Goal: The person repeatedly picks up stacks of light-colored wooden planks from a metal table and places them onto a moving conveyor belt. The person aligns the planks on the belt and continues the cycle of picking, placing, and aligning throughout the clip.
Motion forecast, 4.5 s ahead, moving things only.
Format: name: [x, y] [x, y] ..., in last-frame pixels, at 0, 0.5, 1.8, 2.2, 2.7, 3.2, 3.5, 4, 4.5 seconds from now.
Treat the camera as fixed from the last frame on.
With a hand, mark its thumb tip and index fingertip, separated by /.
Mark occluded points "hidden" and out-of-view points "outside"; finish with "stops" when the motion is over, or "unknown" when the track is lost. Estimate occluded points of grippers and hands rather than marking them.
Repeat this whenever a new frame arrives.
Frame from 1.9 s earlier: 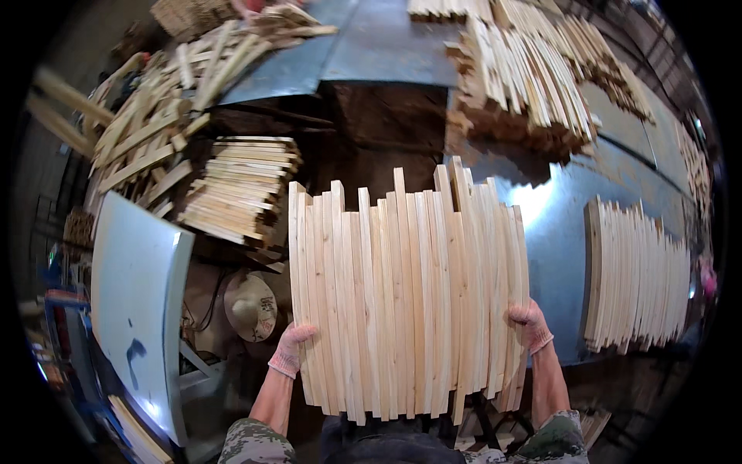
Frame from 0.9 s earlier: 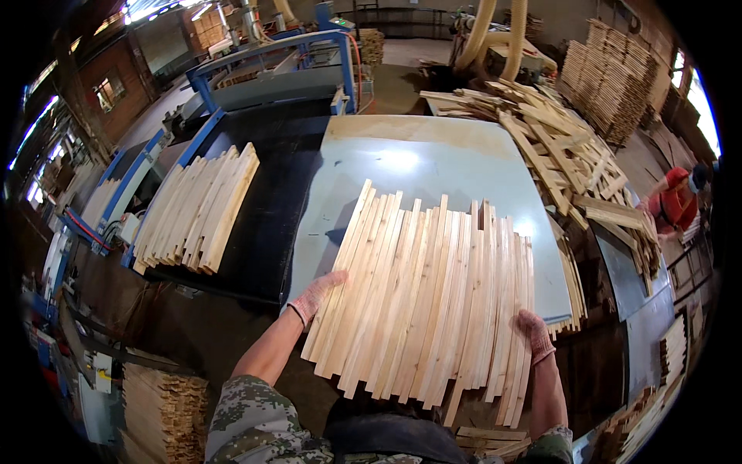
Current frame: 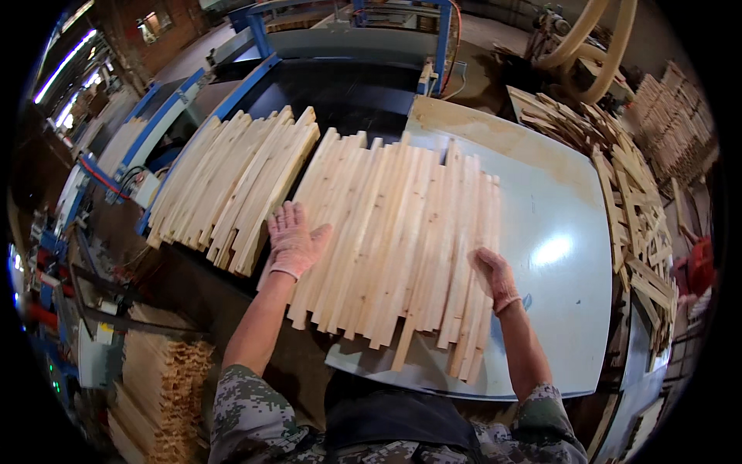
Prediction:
stack of light wooden planks: [397, 246] [382, 237] [334, 224] [304, 206] [315, 201] [336, 114] stops
small bundle of wooden planks: hidden hidden [447, 255] [464, 272] stops
left hand: [327, 226]/[296, 202] [366, 248]/[360, 214] [353, 244]/[351, 210] [191, 192]/[173, 174] [150, 191]/[140, 184] [220, 333]/[231, 335] [252, 358]/[252, 357] [288, 332]/[290, 332] [379, 370]/[370, 358]
right hand: [483, 251]/[479, 249] [459, 250]/[486, 258] [377, 215]/[397, 184] [370, 232]/[401, 217] [374, 220]/[405, 214] [330, 300]/[350, 289] [295, 394]/[306, 383] [343, 428]/[346, 425] [373, 450]/[368, 447]

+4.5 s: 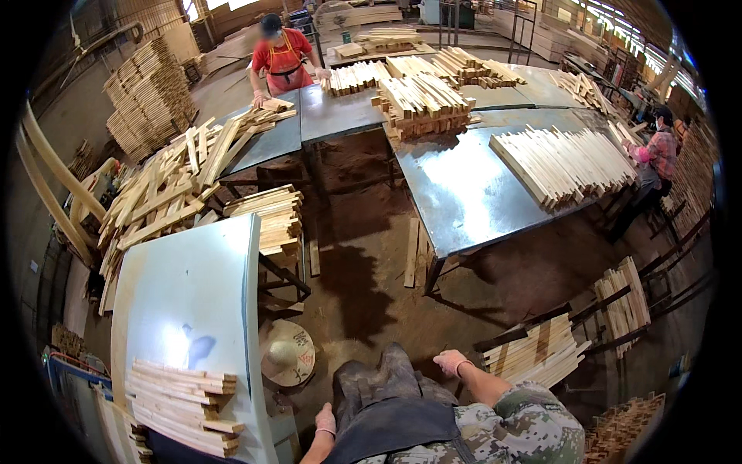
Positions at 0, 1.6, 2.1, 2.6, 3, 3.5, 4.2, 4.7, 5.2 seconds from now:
stack of light wooden planks: [355, 78] [355, 78] [355, 78] [355, 78] [355, 78] [355, 78] [346, 79] [335, 92] [329, 116]
left hand: [328, 404]/[326, 413] [312, 214]/[311, 215] [312, 166]/[313, 170] [326, 142]/[328, 149] [325, 124]/[324, 133] [316, 107]/[308, 110] [324, 93]/[316, 98] [309, 113]/[299, 117] [297, 139]/[284, 142]
right hand: [434, 363]/[435, 368] [370, 172]/[374, 176] [361, 151]/[364, 157] [353, 127]/[357, 128] [371, 89]/[383, 87] [380, 89]/[391, 88] [375, 84]/[385, 86] [368, 100]/[379, 104] [368, 128]/[381, 134]

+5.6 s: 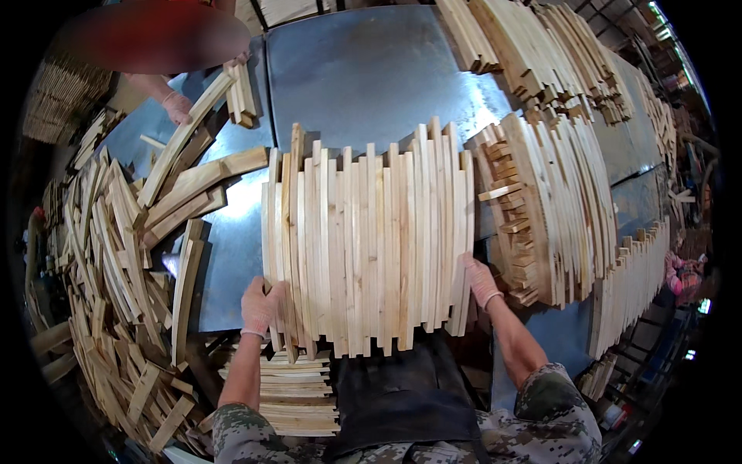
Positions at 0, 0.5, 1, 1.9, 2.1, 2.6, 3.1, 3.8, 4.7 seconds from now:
stack of light wooden planks: [366, 244] [365, 246] [355, 278] outside outside outside outside outside outside
left hand: [283, 287]/[264, 278] [276, 276]/[276, 264] [280, 326]/[280, 309] outside outside outside outside outside outside
right hand: [467, 253]/[459, 261] [455, 245]/[443, 246] [453, 261]/[442, 262] [341, 413]/[321, 385] outside/[299, 448] outside outside outside outside

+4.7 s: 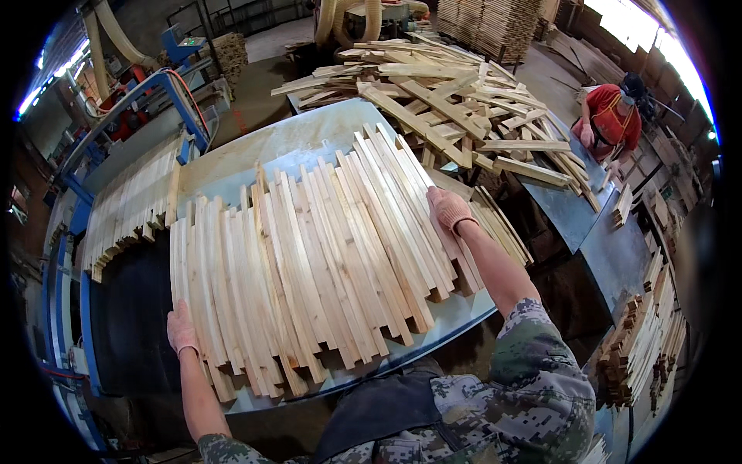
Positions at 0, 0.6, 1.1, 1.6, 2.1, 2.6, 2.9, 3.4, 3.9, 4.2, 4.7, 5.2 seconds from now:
stack of light wooden planks: [354, 255] [335, 261] [330, 258] [321, 258] [316, 256] [319, 257] [321, 252] [321, 258] [321, 260] [320, 261] [327, 256] [319, 256]
left hand: [182, 300]/[181, 316] [187, 308]/[183, 317] [189, 299]/[183, 314] [197, 296]/[181, 308] [196, 298]/[182, 312] [196, 299]/[181, 310] [196, 297]/[180, 308] [195, 299]/[181, 313] [193, 301]/[180, 314] [194, 301]/[177, 311] [196, 305]/[176, 313] [201, 306]/[181, 308]
right hand: [432, 186]/[433, 197] [417, 180]/[433, 191] [423, 173]/[440, 183] [431, 169]/[448, 175] [430, 170]/[446, 179] [428, 171]/[444, 179] [432, 169]/[447, 178] [431, 172]/[447, 181] [429, 173]/[445, 183] [429, 171]/[446, 182] [429, 176]/[444, 184] [447, 186]/[460, 207]

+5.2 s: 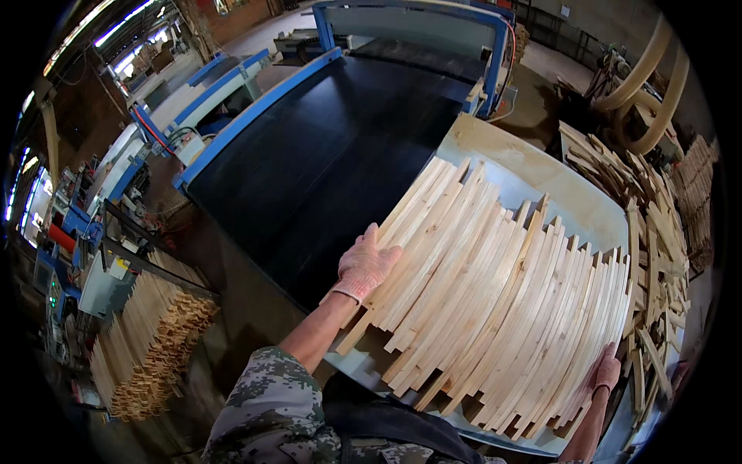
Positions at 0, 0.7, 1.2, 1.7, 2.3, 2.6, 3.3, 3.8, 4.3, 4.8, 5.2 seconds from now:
small bundle of wooden planks: [423, 249] [398, 244] [361, 233] [396, 238] [402, 240] [402, 240] hidden hidden hidden hidden hidden
stack of light wooden planks: [533, 319] [527, 319] [504, 310] [529, 321] [516, 316] stops
left hand: [398, 251]/[368, 226] [389, 250]/[359, 220] [373, 244]/[337, 222] [350, 229]/[323, 199] [310, 238]/[281, 211] [309, 268]/[289, 241] [414, 453]/[411, 453] [412, 390]/[408, 384] [441, 407]/[441, 401] outside outside
right hand: [614, 343]/[602, 363] [599, 342]/[596, 356] [580, 336]/[581, 343] [581, 343]/[580, 347] [583, 363]/[596, 353] [565, 375]/[578, 366] [454, 439]/[471, 434] outside/[360, 460] [341, 458]/[338, 452] outside outside

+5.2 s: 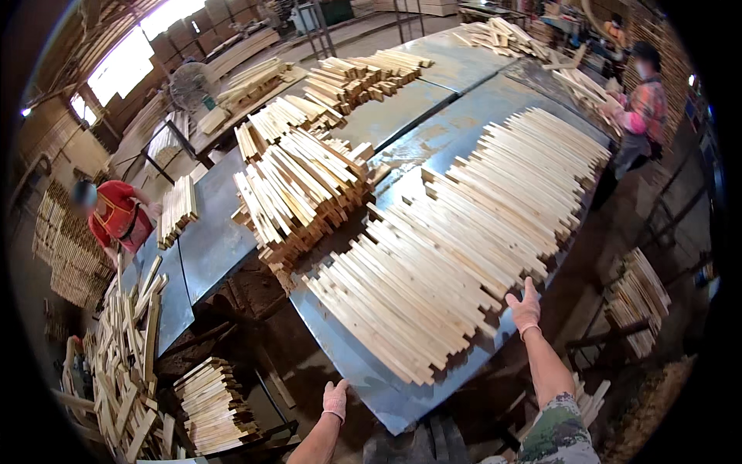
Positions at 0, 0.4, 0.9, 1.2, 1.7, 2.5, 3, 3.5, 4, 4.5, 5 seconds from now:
stack of light wooden planks: [400, 296] [400, 296] [399, 295] [398, 292] [398, 297] [390, 389] outside hidden hidden hidden hidden
left hand: [345, 381]/[332, 384] [348, 354]/[335, 361] [326, 344]/[339, 338] [329, 352]/[336, 352] [335, 342]/[323, 347] [350, 437]/[354, 425] outside unknown
right hand: [507, 298]/[525, 279] [511, 278]/[523, 266] [496, 307]/[504, 285] [487, 272]/[494, 263] [470, 254]/[470, 244] [472, 355]/[464, 348] [348, 414]/[355, 409] outside outside unknown

